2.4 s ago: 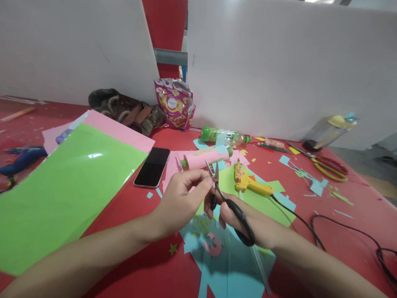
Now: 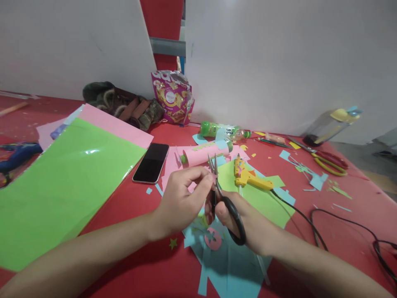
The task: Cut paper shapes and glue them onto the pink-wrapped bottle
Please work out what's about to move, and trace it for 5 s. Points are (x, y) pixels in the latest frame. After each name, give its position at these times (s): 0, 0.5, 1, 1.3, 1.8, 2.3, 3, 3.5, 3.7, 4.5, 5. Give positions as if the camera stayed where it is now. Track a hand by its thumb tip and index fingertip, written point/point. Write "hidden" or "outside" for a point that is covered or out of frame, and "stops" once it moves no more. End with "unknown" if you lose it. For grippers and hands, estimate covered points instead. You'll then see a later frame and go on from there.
black-handled scissors: (220, 195) (236, 174) (217, 189) (211, 203) (210, 206) stops
yellow hot glue gun: (246, 176) (246, 176) (246, 176) (246, 176) (246, 176) (246, 176) (243, 173) (245, 167) (253, 156) (228, 137) (218, 149)
pink-wrapped bottle: (205, 153) (205, 153) (205, 153) (205, 153) (205, 153) (205, 153) (205, 153) (208, 152) (208, 152) (200, 149) (196, 155)
tiny green paper cutout: (213, 175) (214, 174) (209, 161) (209, 165) (212, 181) (214, 180) hidden hidden hidden hidden hidden
left hand: (212, 174)/(209, 195) (215, 174)/(215, 190) (208, 163)/(206, 171) (207, 166)/(206, 170) (213, 187)/(207, 194) (213, 183)/(210, 187) (183, 162)/(182, 168) (184, 167)/(186, 174) (184, 169)/(186, 176) (183, 165)/(184, 173) (183, 157)/(182, 160)
right hand: (215, 201)/(215, 218) (216, 179)/(218, 192) (224, 194)/(225, 189) (219, 210)/(218, 200) (216, 181)/(215, 183) (220, 182)/(216, 185) (256, 179)/(252, 173) (261, 175)/(254, 166) (271, 166)/(263, 154) (239, 157)/(240, 160) (219, 161)/(219, 163)

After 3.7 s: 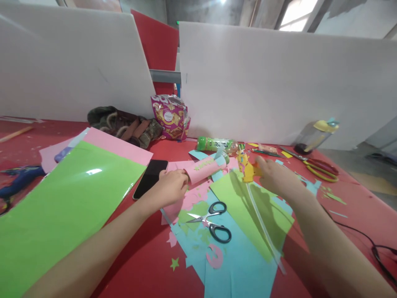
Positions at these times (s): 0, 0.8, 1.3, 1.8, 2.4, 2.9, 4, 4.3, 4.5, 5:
yellow hot glue gun: (246, 168) (221, 153) (213, 164) (212, 164) (212, 165) (212, 165) (228, 171) (232, 174) (236, 173) (242, 174)
pink-wrapped bottle: (203, 169) (196, 167) (193, 172) (192, 172) (192, 172) (192, 172) (197, 161) (200, 161) (204, 161) (211, 166)
left hand: (183, 184)/(185, 191) (181, 180)/(183, 188) (181, 172)/(181, 175) (182, 169)/(179, 173) (179, 167)/(178, 174) (180, 167)/(177, 175) (181, 165)/(180, 173) (183, 164)/(183, 172) (186, 163)/(186, 172) (188, 164)/(188, 169)
right hand: (264, 176)/(256, 165) (233, 170)/(234, 173) (215, 175)/(216, 176) (214, 177)/(213, 175) (214, 177)/(215, 177) (213, 178)/(215, 178) (232, 180)/(233, 179) (239, 183)/(239, 184) (243, 182)/(243, 184) (247, 183)/(247, 184)

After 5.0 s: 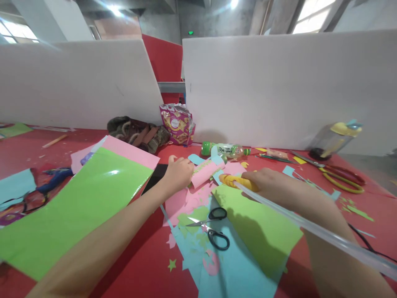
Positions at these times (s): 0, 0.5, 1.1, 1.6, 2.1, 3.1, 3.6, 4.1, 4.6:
yellow hot glue gun: (236, 182) (237, 184) (238, 182) (239, 183) (240, 183) (241, 183) (241, 183) (243, 181) (255, 174)
left hand: (190, 169)/(190, 174) (189, 170)/(191, 174) (185, 172)/(189, 172) (185, 181)/(191, 172) (183, 186)/(192, 175) (183, 187)/(192, 178) (182, 186)/(191, 177) (182, 185)/(191, 176) (179, 184)/(186, 174)
right hand: (245, 190)/(246, 192) (245, 193)/(244, 192) (247, 191)/(248, 192) (248, 189)/(250, 193) (246, 189)/(250, 192) (246, 188)/(252, 193) (249, 188)/(253, 193) (250, 187)/(255, 192) (261, 183)/(259, 180)

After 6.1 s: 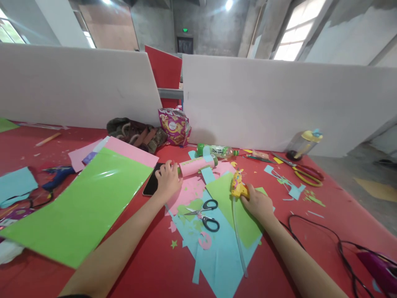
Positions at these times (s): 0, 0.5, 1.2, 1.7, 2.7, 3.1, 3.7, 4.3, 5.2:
black-handled scissors: (203, 214) (203, 214) (203, 214) (203, 214) (213, 202) stops
green paper scrap: (190, 208) (190, 208) (190, 208) (190, 208) (190, 208) (190, 208) (190, 208) (191, 203) (195, 215)
left hand: (180, 177)/(178, 165) (188, 209)/(191, 203) (175, 208)/(178, 212) (174, 219)/(173, 220) (175, 241)/(171, 242) (180, 229)/(177, 232) (174, 193)/(172, 199) (174, 193)/(172, 197) (179, 200)/(180, 206)
right hand: (243, 193)/(246, 186) (242, 192)/(245, 186) (239, 191)/(239, 187) (231, 196)/(229, 195) (225, 200)/(223, 206) (227, 199)/(225, 205) (201, 206)/(203, 199) (205, 197)/(199, 196) (194, 189)/(192, 183)

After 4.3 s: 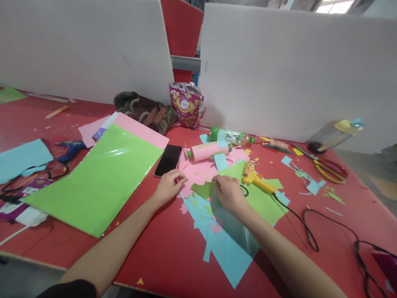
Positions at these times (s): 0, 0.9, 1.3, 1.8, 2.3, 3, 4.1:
pink paper sheet with cut-out holes: (200, 173) (200, 173) (200, 173) (199, 174) (205, 176) (232, 171) (232, 188)
green paper scrap: (203, 190) (207, 201) stops
left hand: (187, 178)/(185, 182) (192, 185)/(192, 191) (191, 186)/(193, 192) (193, 187)/(194, 193) (194, 185)/(195, 190) (230, 182)/(228, 188) (229, 184)/(228, 189)
right hand: (218, 185)/(211, 183) (207, 176)/(205, 169) (201, 171)/(202, 166) (206, 178)/(202, 171) (220, 174)/(218, 175) (257, 165)/(249, 173) (251, 175)/(247, 180)

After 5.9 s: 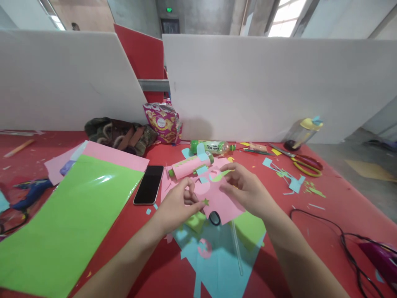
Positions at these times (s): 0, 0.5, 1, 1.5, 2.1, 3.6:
black-handled scissors: (216, 214) (215, 209) (218, 207) (218, 208) (208, 212) (207, 213)
green paper star: (206, 202) (189, 179) (186, 177) (182, 174) (193, 184) (195, 194)
pink paper sheet with cut-out holes: (218, 199) (198, 179) (194, 178) (190, 173) (201, 177) (205, 188)
left hand: (206, 203)/(195, 196) (189, 180)/(184, 173) (187, 179)/(184, 176) (183, 175)/(177, 173) (196, 186)/(193, 180) (194, 197)/(194, 187)
right hand: (222, 184)/(220, 173) (221, 208)/(217, 203) (221, 212)/(219, 209) (213, 215)/(219, 213) (205, 218)/(208, 218) (208, 222)/(212, 220)

